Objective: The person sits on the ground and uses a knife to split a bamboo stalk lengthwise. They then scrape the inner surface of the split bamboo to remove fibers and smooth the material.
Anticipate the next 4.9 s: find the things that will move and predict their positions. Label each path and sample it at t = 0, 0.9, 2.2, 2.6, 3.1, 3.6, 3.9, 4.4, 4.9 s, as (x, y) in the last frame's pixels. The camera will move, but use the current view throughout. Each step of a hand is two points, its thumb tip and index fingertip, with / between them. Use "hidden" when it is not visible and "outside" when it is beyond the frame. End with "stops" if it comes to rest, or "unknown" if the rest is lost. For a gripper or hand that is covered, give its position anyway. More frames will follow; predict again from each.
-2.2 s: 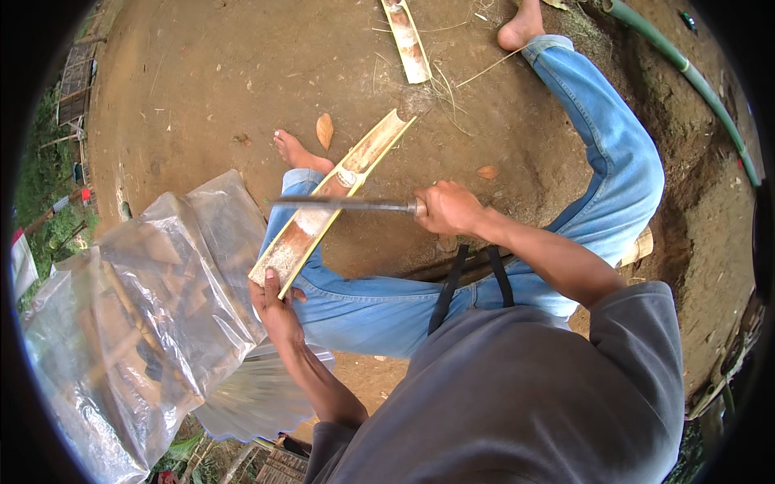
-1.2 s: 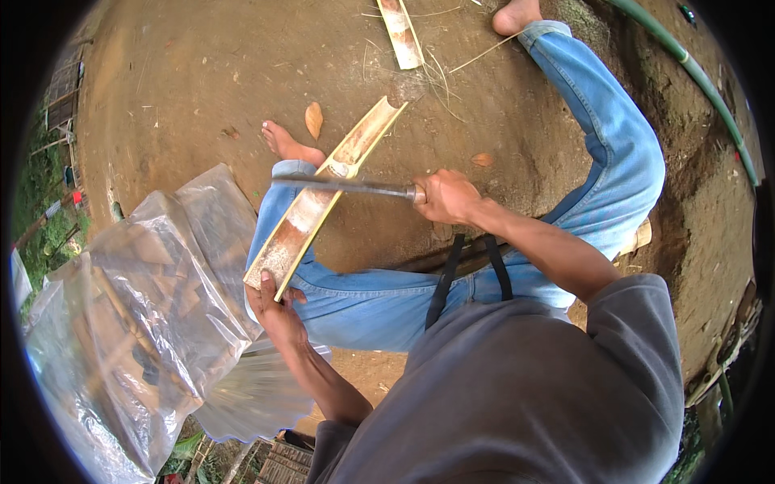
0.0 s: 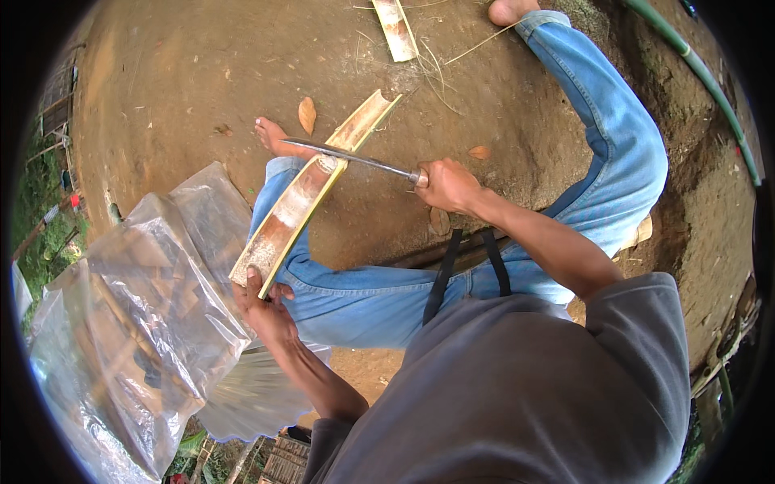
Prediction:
long-bladed knife: (366, 162) (377, 153) (371, 155) (355, 194) (358, 178) (367, 158) (367, 155) (367, 157) (376, 142)
left hand: (250, 268)/(248, 263) (245, 269)/(251, 266) (250, 265)/(261, 259) (253, 269)/(263, 263) (256, 269)/(265, 262) (254, 270)/(263, 262) (254, 268)/(262, 260) (248, 264)/(257, 259) (239, 261)/(249, 258)
right hand: (422, 191)/(425, 189) (434, 168)/(436, 166) (420, 193)/(423, 189) (419, 209)/(422, 205) (420, 204)/(419, 196) (423, 192)/(424, 189) (423, 189)/(424, 188) (422, 188)/(422, 184) (427, 173)/(429, 171)

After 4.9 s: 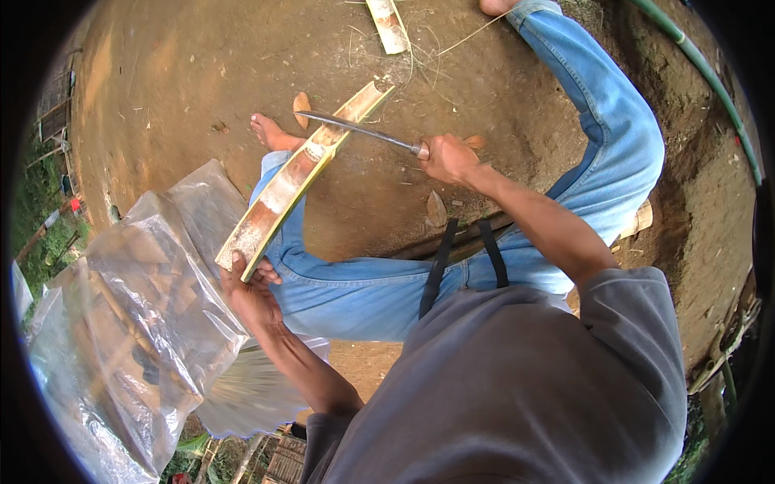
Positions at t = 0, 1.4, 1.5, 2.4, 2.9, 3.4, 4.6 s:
long-bladed knife: (371, 133) (321, 178) (337, 161) (354, 135) (363, 133) (363, 142) (400, 107)
right hand: (422, 163)/(424, 161) (387, 193)/(388, 184) (394, 184)/(396, 176) (411, 164)/(413, 163) (411, 163)/(418, 165) (420, 156)/(425, 154) (431, 143)/(439, 150)

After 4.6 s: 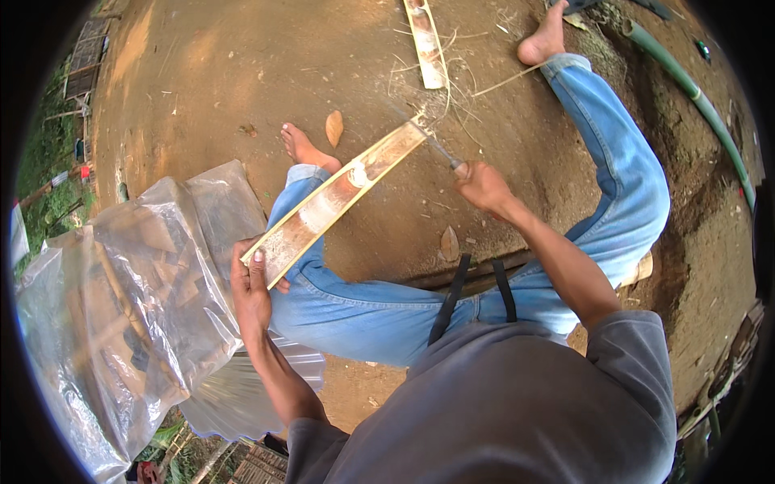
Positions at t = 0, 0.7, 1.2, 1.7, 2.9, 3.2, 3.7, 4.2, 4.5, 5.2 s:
split bamboo half: (338, 192) (351, 198) (350, 196) (341, 192) (322, 177) (320, 175) (320, 175) (321, 183) (325, 189) (334, 190)
long-bladed knife: (432, 142) (401, 162) (425, 149) (448, 134) (386, 187) (389, 183) (448, 152) (398, 164) (365, 206) (391, 172)
left hand: (255, 246)/(267, 243) (271, 259)/(280, 256) (269, 259)/(277, 259) (261, 251)/(271, 249) (246, 236)/(224, 217) (243, 238)/(224, 218) (240, 234)/(219, 212) (258, 246)/(227, 215) (269, 254)/(233, 218) (279, 257)/(238, 224)
right hand: (458, 180)/(463, 188) (444, 209)/(445, 210) (457, 181)/(460, 181) (471, 164)/(480, 169) (442, 214)/(444, 211) (446, 210)/(447, 204) (474, 178)/(478, 179) (444, 208)/(448, 200) (417, 238)/(427, 229) (439, 207)/(441, 207)

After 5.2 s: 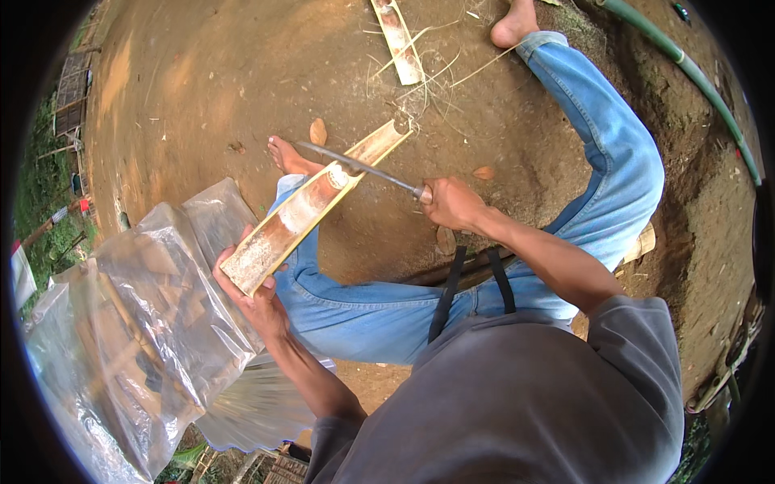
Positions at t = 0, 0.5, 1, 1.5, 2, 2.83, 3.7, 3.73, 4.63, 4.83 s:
split bamboo half: (316, 197) (313, 191) (313, 190) (311, 190) (337, 205) (330, 202) (317, 195) (318, 196) (316, 191) (316, 190)
long-bladed knife: (375, 172) (389, 150) (404, 146) (427, 139) (382, 188) (422, 150) (413, 194) (415, 190) (424, 162) (434, 149)
left hand: (268, 269)/(228, 241) (261, 268)/(225, 244) (256, 267)/(223, 244) (255, 264)/(222, 239) (297, 299)/(255, 265) (287, 294)/(242, 259) (282, 287)/(239, 252) (282, 287)/(240, 253) (274, 284)/(236, 252) (272, 282)/(232, 248)
right hand: (427, 202)/(430, 201) (433, 184)/(438, 184) (441, 176)/(445, 177) (455, 165)/(460, 165) (438, 206)/(438, 207) (459, 175)/(463, 172) (465, 215)/(469, 211) (465, 212)/(470, 208) (468, 189)/(472, 185) (470, 174)/(474, 172)

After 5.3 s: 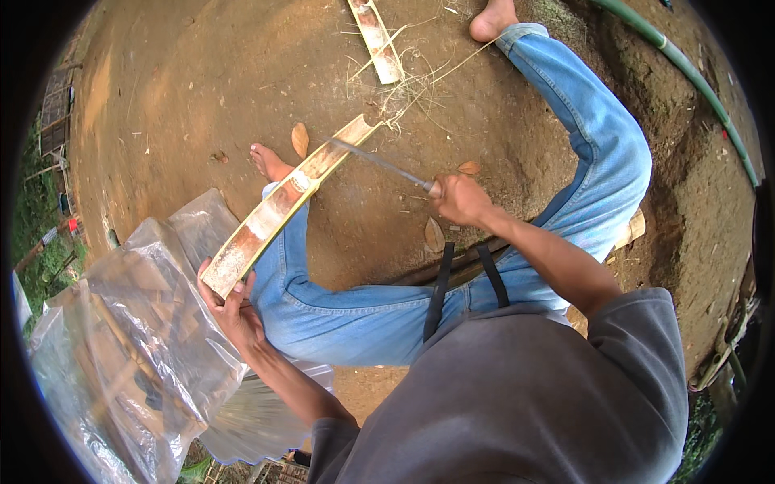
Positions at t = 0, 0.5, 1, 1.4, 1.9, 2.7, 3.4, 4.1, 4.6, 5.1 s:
split bamboo half: (287, 197) (286, 195) (285, 193) (282, 194) (285, 192) (280, 192) (283, 188) (284, 192) (281, 189) (285, 213)
long-bladed knife: (392, 168) (396, 157) (411, 146) (396, 160) (389, 156) (356, 172) (348, 206) (405, 152) (413, 142) (312, 235)
left hand: (238, 282)/(207, 260) (235, 279)/(205, 261) (236, 278)/(203, 258) (232, 278)/(202, 259) (220, 272)/(201, 259) (216, 264)/(198, 254) (227, 263)/(199, 247) (230, 261)/(197, 244) (232, 264)/(199, 244) (263, 297)/(213, 262)
right hand: (434, 195)/(439, 194) (437, 184)/(440, 182) (447, 177)/(450, 175) (444, 181)/(447, 177) (426, 185)/(429, 186) (404, 208)/(403, 199) (412, 227)/(413, 220) (436, 184)/(438, 184) (444, 174)/(450, 173) (383, 243)/(386, 237)

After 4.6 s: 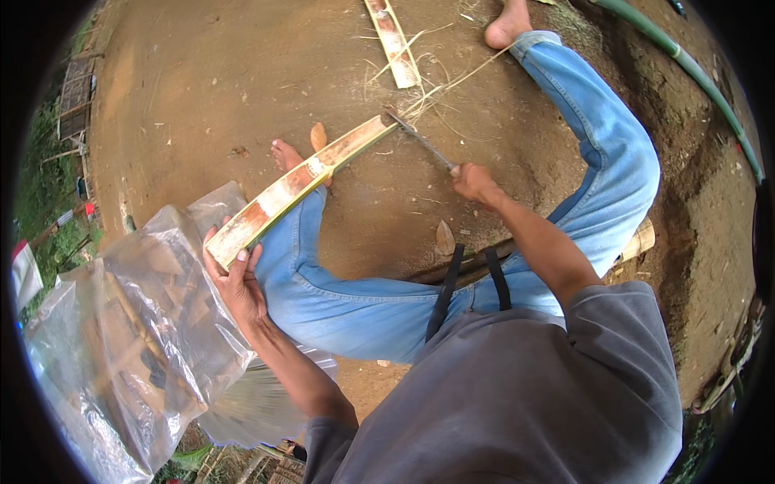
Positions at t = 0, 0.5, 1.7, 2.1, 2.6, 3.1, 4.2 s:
split bamboo half: (297, 183) (298, 206) (303, 201) (304, 203) (305, 163) (403, 94) (309, 194)
long-bladed knife: (427, 145) (324, 229) (378, 170) (401, 148) (419, 135) (439, 164) (440, 178)
left hand: (246, 249)/(215, 230) (272, 283)/(227, 247) (269, 291)/(226, 256) (274, 296)/(229, 260) (214, 170)/(195, 136) (383, 172)/(358, 166) (233, 268)/(238, 251)
right hand: (457, 178)/(463, 177) (391, 241)/(395, 235) (420, 193)/(422, 193) (434, 177)/(437, 176) (458, 173)/(468, 174) (464, 179)/(474, 187) (459, 201)/(472, 211)

